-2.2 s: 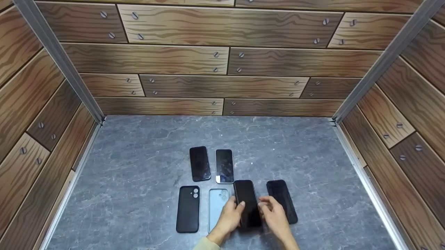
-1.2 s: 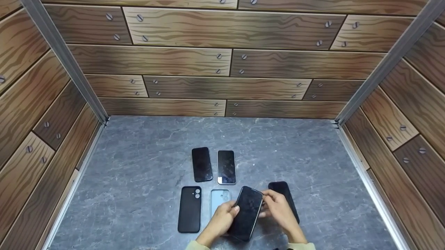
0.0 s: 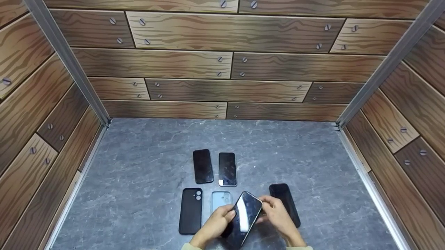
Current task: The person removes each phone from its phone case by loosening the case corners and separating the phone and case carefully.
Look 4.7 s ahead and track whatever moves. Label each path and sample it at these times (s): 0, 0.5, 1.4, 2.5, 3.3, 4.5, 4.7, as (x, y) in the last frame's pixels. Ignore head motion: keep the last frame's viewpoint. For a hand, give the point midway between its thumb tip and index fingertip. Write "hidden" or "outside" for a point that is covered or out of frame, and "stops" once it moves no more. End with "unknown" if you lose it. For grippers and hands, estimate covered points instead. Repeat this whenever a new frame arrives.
silver-edged smartphone: (242, 219) (237, 216) (230, 201) (230, 202) (229, 201) (233, 208) (232, 207)
black phone case with diagonal camera holes: (242, 221) (237, 217) (230, 203) (230, 204) (229, 202) (232, 209) (232, 209)
left hand: (244, 214) (240, 211) (232, 203) (233, 204) (232, 201) (236, 211) (236, 210)
right hand: (262, 205) (257, 202) (247, 217) (246, 215) (246, 212) (249, 206) (249, 204)

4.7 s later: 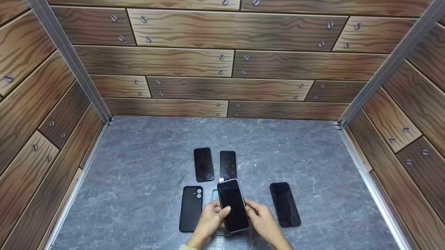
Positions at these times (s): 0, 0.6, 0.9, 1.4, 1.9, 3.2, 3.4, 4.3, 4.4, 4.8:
silver-edged smartphone: (233, 206) (235, 207) (236, 207) (237, 205) (237, 203) (261, 183) (262, 177) (256, 164) stops
black phone case with diagonal camera holes: (232, 207) (234, 208) (235, 209) (233, 207) (228, 206) (243, 202) (245, 204) (253, 212) stops
left hand: (237, 209) (238, 208) (239, 210) (237, 207) (236, 206) (245, 204) (247, 205) (254, 211) stops
right hand: (250, 202) (251, 205) (251, 206) (250, 207) (249, 208) (273, 191) (274, 185) (267, 171) stops

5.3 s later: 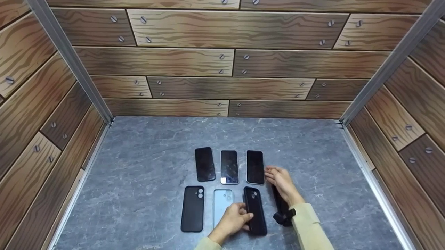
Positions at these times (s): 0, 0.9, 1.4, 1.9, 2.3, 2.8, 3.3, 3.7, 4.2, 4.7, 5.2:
purple-edged smartphone: (280, 201) (280, 201) (280, 201) (287, 204) (289, 204) (285, 200) (277, 199) (270, 199) (261, 204) (254, 207) (252, 208)
black phone case: (280, 203) (280, 203) (280, 203) (287, 205) (289, 205) (285, 201) (276, 200) (271, 201) (262, 205) (255, 208) (252, 209)
left hand: (257, 211) (261, 203) (275, 202) (281, 205) (281, 205) (286, 201) (280, 199) (270, 196) (260, 197) (254, 201) (253, 202)
right hand: (274, 171) (292, 182) (299, 195) (299, 196) (299, 196) (293, 198) (286, 196) (283, 191) (278, 190) (272, 191) (273, 192)

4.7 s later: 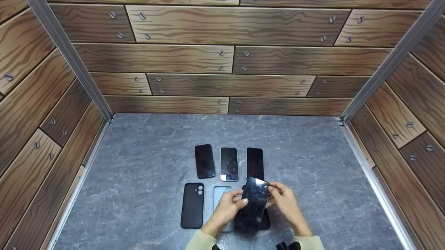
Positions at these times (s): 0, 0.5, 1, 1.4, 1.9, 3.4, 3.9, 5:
purple-edged smartphone: (252, 204) (252, 205) (251, 207) (249, 208) (247, 204) (237, 195) (238, 201) (241, 202)
black phone case: (252, 206) (252, 206) (251, 208) (249, 209) (247, 205) (237, 196) (237, 202) (230, 201)
left hand: (253, 198) (253, 199) (252, 201) (251, 203) (249, 200) (239, 193) (241, 200) (240, 203)
right hand: (272, 188) (272, 189) (271, 192) (269, 191) (263, 197) (255, 209) (254, 203) (251, 202)

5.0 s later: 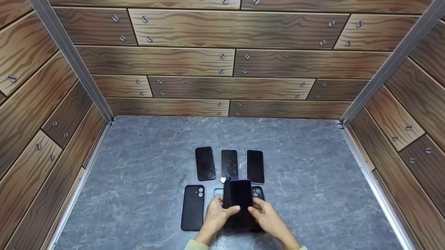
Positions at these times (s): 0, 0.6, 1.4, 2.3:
purple-edged smartphone: (241, 204) (253, 200) (284, 179) (281, 175)
black phone case: (231, 203) (236, 202) (260, 211) (273, 224)
left hand: (241, 205) (243, 201) (262, 209) (274, 222)
right hand: (252, 205) (264, 202) (297, 183) (293, 177)

